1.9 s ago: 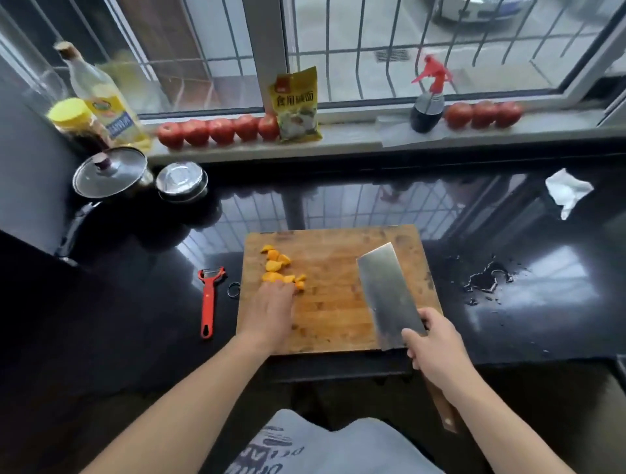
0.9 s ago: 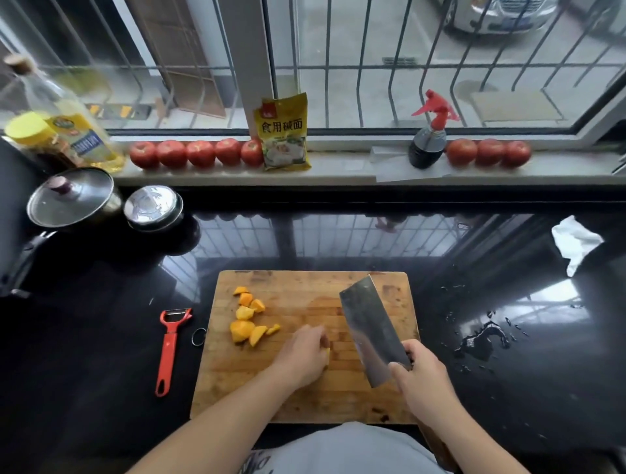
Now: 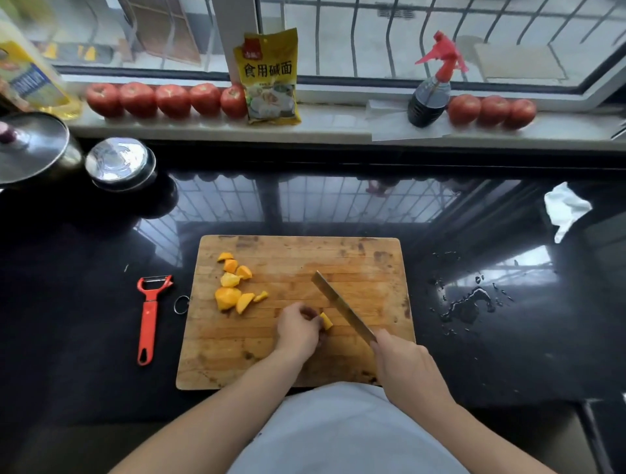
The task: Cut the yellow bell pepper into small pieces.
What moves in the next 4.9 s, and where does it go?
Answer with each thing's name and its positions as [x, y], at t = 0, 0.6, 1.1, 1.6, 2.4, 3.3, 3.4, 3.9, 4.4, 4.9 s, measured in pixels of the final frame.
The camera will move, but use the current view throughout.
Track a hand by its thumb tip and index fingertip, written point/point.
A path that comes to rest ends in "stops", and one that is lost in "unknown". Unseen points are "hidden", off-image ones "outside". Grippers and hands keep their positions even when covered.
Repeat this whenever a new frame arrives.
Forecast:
steel cleaver with wooden handle: [352, 315] [342, 328] [337, 310] [342, 330] [338, 327] [343, 331] [341, 332] [322, 310] [331, 332] [365, 325]
small yellow pepper chunk: [324, 321] [326, 322] [323, 322] [325, 323] [324, 322] [322, 322] [321, 323] [333, 307] [346, 290] [346, 290]
left hand: [316, 315]/[318, 315] [316, 319]/[316, 321] [315, 318]/[315, 320] [314, 320]/[316, 321] [315, 320]/[315, 321] [314, 321]/[314, 323] [313, 320]/[315, 323] [313, 319]/[317, 320] [268, 309]/[276, 310] [325, 299]/[346, 303]
right hand: [374, 344]/[381, 356] [372, 358]/[373, 367] [354, 338]/[360, 348] [377, 364]/[376, 368] [366, 353]/[371, 363] [368, 356]/[374, 367] [368, 358]/[375, 368] [348, 336]/[349, 344] [359, 351]/[365, 359] [400, 335]/[388, 317]

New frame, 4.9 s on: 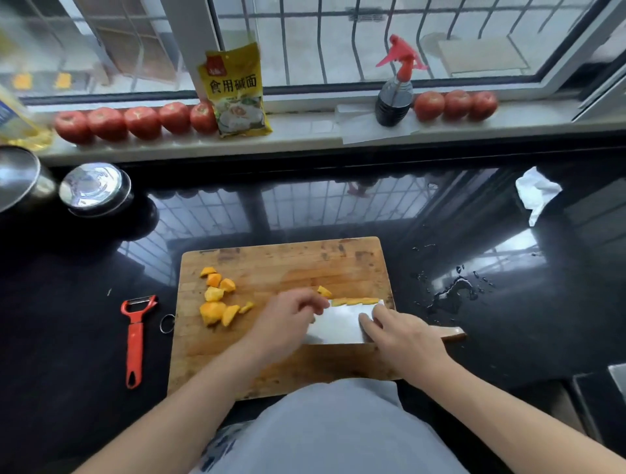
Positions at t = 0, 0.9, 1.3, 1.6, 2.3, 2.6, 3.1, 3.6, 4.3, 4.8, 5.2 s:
steel cleaver with wooden handle: [350, 325] [334, 337] [335, 327] [343, 309] [332, 325] [337, 326] [314, 335] [342, 311] [314, 333] [327, 344] [319, 323]
thin yellow pepper sliver: [246, 307] [246, 307] [246, 307] [259, 316] [289, 335] [289, 324] hidden hidden hidden hidden hidden
yellow pepper wedge: [230, 314] [230, 314] [230, 314] [230, 314] [230, 314] [230, 314] [230, 314] [238, 310] [304, 333] stops
left hand: [306, 304]/[327, 306] [286, 278]/[303, 259] [240, 306]/[240, 298] [250, 304]/[255, 302] [288, 334]/[292, 323] [292, 318]/[291, 322] [224, 316]/[223, 320] [240, 311]/[233, 308] [296, 335]/[302, 339] [298, 329]/[296, 335] [299, 332]/[297, 334]
right hand: [385, 332]/[371, 315] [374, 351]/[361, 334] [351, 339]/[354, 350] [359, 324]/[360, 336] [348, 345]/[351, 355] [349, 347]/[352, 355] [333, 352]/[337, 359] [362, 330]/[366, 345] [336, 354]/[340, 362] [368, 396]/[366, 387] [343, 349]/[343, 357]

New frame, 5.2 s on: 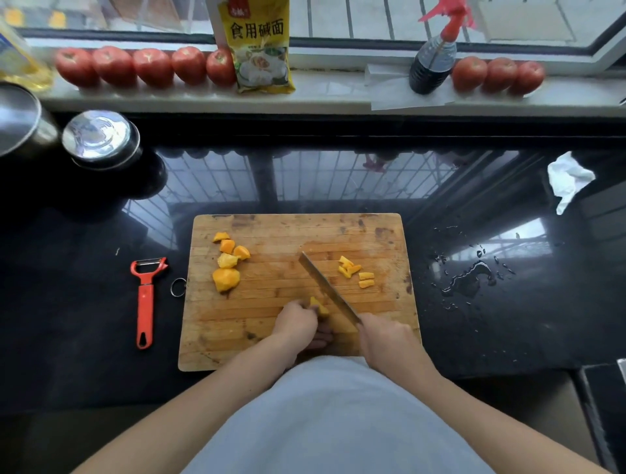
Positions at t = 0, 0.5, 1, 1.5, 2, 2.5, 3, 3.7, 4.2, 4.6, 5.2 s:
steel cleaver with wooden handle: [337, 297] [340, 318] [336, 302] [337, 315] [328, 291] [318, 279] [357, 276] [331, 289] [333, 286] [346, 283] [343, 284]
yellow pepper wedge: [318, 306] [319, 306] [319, 307] [320, 308] [315, 288] [318, 293] [322, 297] [316, 293] [316, 289] [316, 290] [322, 287]
left hand: [313, 304]/[311, 306] [314, 307]/[312, 307] [314, 305]/[320, 310] [312, 307]/[320, 311] [311, 289]/[321, 302] [314, 290]/[322, 302] [317, 295]/[322, 287] [315, 294]/[322, 298] [310, 288]/[319, 300] [310, 293]/[314, 283] [313, 289]/[318, 297]
right hand: [361, 325]/[360, 333] [370, 350]/[375, 359] [358, 329]/[365, 341] [363, 344]/[367, 353] [355, 316]/[360, 325] [343, 303]/[345, 313] [370, 298]/[376, 311] [347, 310]/[350, 316] [357, 305]/[363, 319] [366, 302]/[368, 313] [358, 305]/[359, 313]

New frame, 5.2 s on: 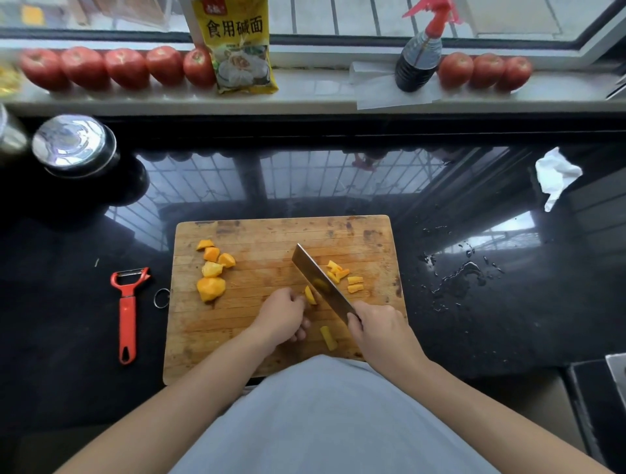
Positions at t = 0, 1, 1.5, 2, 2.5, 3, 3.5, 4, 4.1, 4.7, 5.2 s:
steel cleaver with wooden handle: [331, 291] [326, 296] [348, 283] [336, 290] [329, 286] [319, 276] [327, 287] [324, 287] [324, 287] [328, 278] [324, 283]
yellow pepper wedge: [310, 294] [317, 290] [322, 289] [314, 283] [313, 283] [313, 283] [312, 283] [310, 283] hidden hidden hidden
left hand: [301, 296]/[307, 304] [311, 292]/[318, 303] [318, 286]/[321, 283] [310, 283]/[318, 300] [309, 283]/[315, 296] [312, 280]/[315, 302] [308, 285]/[316, 298] [310, 279]/[315, 290] [310, 279]/[316, 290] [306, 284]/[316, 293] [250, 301]/[261, 304]
right hand: [346, 312]/[347, 321] [365, 312]/[370, 325] [370, 298]/[376, 313] [352, 310]/[355, 321] [353, 310]/[358, 325] [342, 301]/[346, 314] [346, 311]/[352, 325] [344, 315]/[349, 327] [344, 315]/[348, 328] [348, 304]/[350, 311] [347, 303]/[349, 310]

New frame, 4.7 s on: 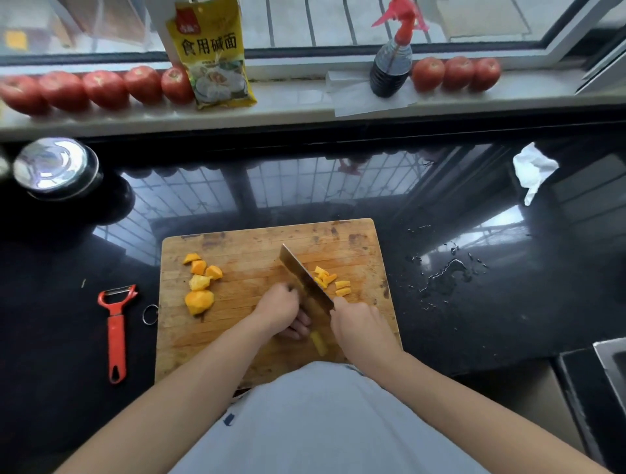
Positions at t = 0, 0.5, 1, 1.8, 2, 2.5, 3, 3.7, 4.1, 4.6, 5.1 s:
steel cleaver with wooden handle: [314, 284] [311, 290] [348, 294] [332, 313] [330, 316] [340, 335] [334, 315] [324, 311] [308, 302] [316, 295] [309, 310]
large yellow pepper chunk: [199, 301] [199, 301] [199, 301] [199, 301] [199, 301] [199, 301] [199, 301] [252, 319] [284, 309] [284, 308] [296, 302]
left hand: [294, 291]/[304, 300] [238, 312]/[250, 313] [300, 315]/[321, 277] [329, 298]/[340, 282] [302, 268]/[321, 252] [264, 279]/[286, 254] [180, 331]/[181, 311] [243, 322]/[239, 304] [286, 313]/[276, 302] [272, 342]/[284, 313] [284, 344]/[294, 310]
right hand: [335, 308]/[338, 316] [334, 308]/[336, 315] [363, 310]/[360, 321] [377, 317]/[369, 317] [380, 324]/[368, 319] [379, 355]/[376, 353] [364, 327]/[367, 332] [346, 331]/[349, 346] [327, 319]/[330, 331] [338, 318]/[339, 323] [363, 354]/[354, 345]

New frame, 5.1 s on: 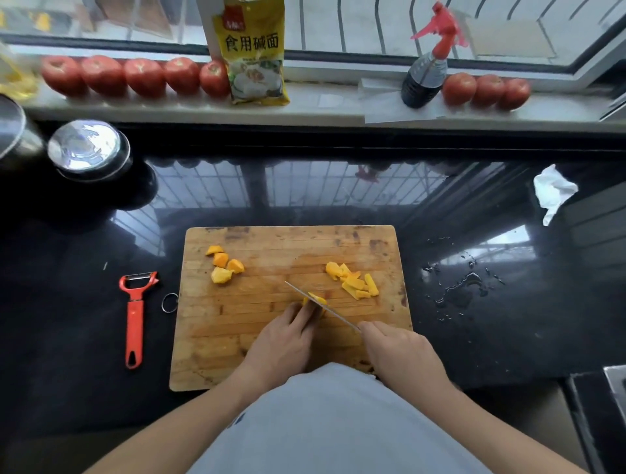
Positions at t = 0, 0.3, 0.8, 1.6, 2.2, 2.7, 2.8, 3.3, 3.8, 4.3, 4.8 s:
steel cleaver with wooden handle: [331, 311] [339, 310] [332, 304] [330, 299] [308, 299] [328, 314] [328, 314] [326, 304] [319, 309] [323, 313] [305, 297]
left hand: [301, 343]/[313, 310] [301, 341]/[310, 311] [304, 343]/[309, 316] [301, 340]/[306, 310] [299, 355]/[309, 320] [300, 349]/[305, 318] [301, 345]/[305, 318] [298, 357]/[306, 322] [299, 355]/[308, 323] [296, 362]/[303, 326] [300, 349]/[308, 323]
right hand: [381, 359]/[375, 349] [398, 358]/[386, 344] [361, 333]/[363, 338] [358, 331]/[360, 333] [343, 324]/[342, 326] [363, 351]/[367, 351] [363, 348]/[365, 349] [353, 328]/[358, 335] [346, 341]/[350, 339] [352, 337]/[358, 347] [334, 320]/[335, 325]

